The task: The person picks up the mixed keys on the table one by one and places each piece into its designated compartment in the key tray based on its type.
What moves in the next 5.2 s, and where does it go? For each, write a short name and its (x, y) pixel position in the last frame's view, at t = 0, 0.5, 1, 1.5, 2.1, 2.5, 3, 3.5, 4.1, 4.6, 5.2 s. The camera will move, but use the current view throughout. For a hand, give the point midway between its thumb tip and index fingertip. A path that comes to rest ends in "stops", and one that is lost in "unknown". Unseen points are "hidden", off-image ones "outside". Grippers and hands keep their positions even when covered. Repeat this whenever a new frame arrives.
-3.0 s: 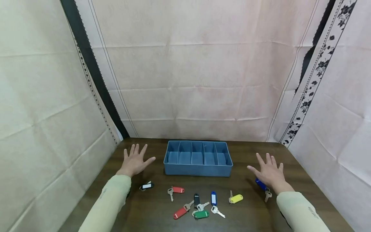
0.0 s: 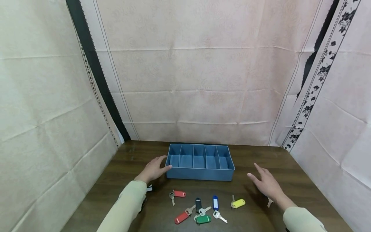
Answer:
key with blue tag: (270, 202) (270, 202) (270, 202) (270, 202) (265, 193) (265, 193) (262, 187) (254, 180) (241, 162) (233, 152) (225, 150)
right hand: (250, 169) (261, 172) (268, 185) (270, 192) (269, 196) (269, 196) (264, 187) (256, 174) (243, 156) (236, 145) (226, 143)

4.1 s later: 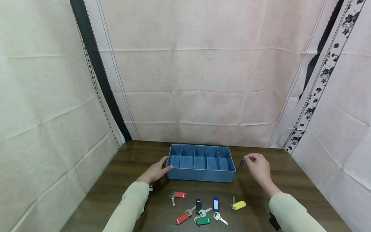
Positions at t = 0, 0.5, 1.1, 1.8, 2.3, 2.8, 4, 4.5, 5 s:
key with blue tag: (242, 163) (234, 153) (226, 151) (226, 168) stops
right hand: (244, 157) (237, 146) (227, 144) (227, 144) (228, 144) (229, 145) (226, 164) (225, 185) (219, 204)

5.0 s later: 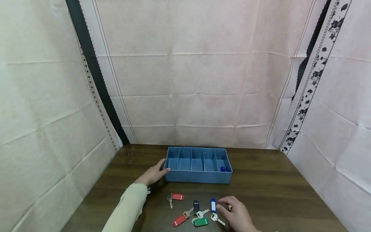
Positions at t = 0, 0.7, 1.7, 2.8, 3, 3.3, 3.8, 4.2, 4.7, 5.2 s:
key with blue tag: (214, 211) (213, 206) (217, 205) (221, 207) (221, 206) (221, 201) (222, 182) (223, 174) (223, 163) (224, 157)
right hand: (216, 205) (211, 211) (215, 210) (226, 209) (225, 205) (225, 195) (223, 178) (224, 168) (225, 157) (226, 150)

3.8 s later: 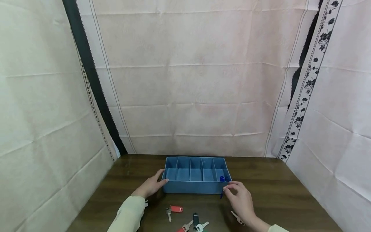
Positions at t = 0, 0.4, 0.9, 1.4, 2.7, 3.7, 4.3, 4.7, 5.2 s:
key with blue tag: (222, 193) (222, 184) (223, 173) (223, 166) (220, 174) stops
right hand: (223, 188) (223, 178) (224, 166) (224, 159) (222, 155) (231, 160) (231, 163) (231, 170) (236, 181)

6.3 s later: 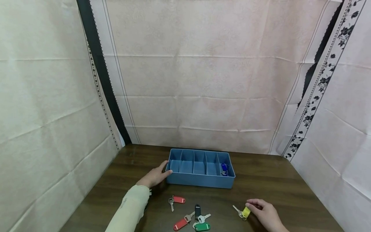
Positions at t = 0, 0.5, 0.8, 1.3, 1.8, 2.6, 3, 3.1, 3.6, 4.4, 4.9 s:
key with yellow tag: (245, 213) (244, 211) (245, 211) (243, 209) (241, 209) (240, 209) (240, 209) (240, 209) (237, 210) (232, 200) (227, 185)
right hand: (245, 203) (245, 213) (244, 216) (240, 217) (238, 218) (241, 215) (241, 216) (241, 216) (240, 217) (235, 194) (229, 179)

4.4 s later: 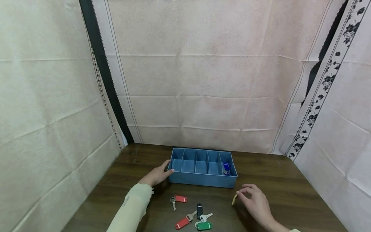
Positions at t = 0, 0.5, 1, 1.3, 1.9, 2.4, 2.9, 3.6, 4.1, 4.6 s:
key with yellow tag: (234, 199) (229, 184) (224, 168) (219, 162) (217, 159) (217, 158) (213, 168) stops
right hand: (237, 193) (231, 178) (225, 162) (221, 155) (217, 152) (217, 151) (217, 148) (224, 156) (226, 167) (226, 166)

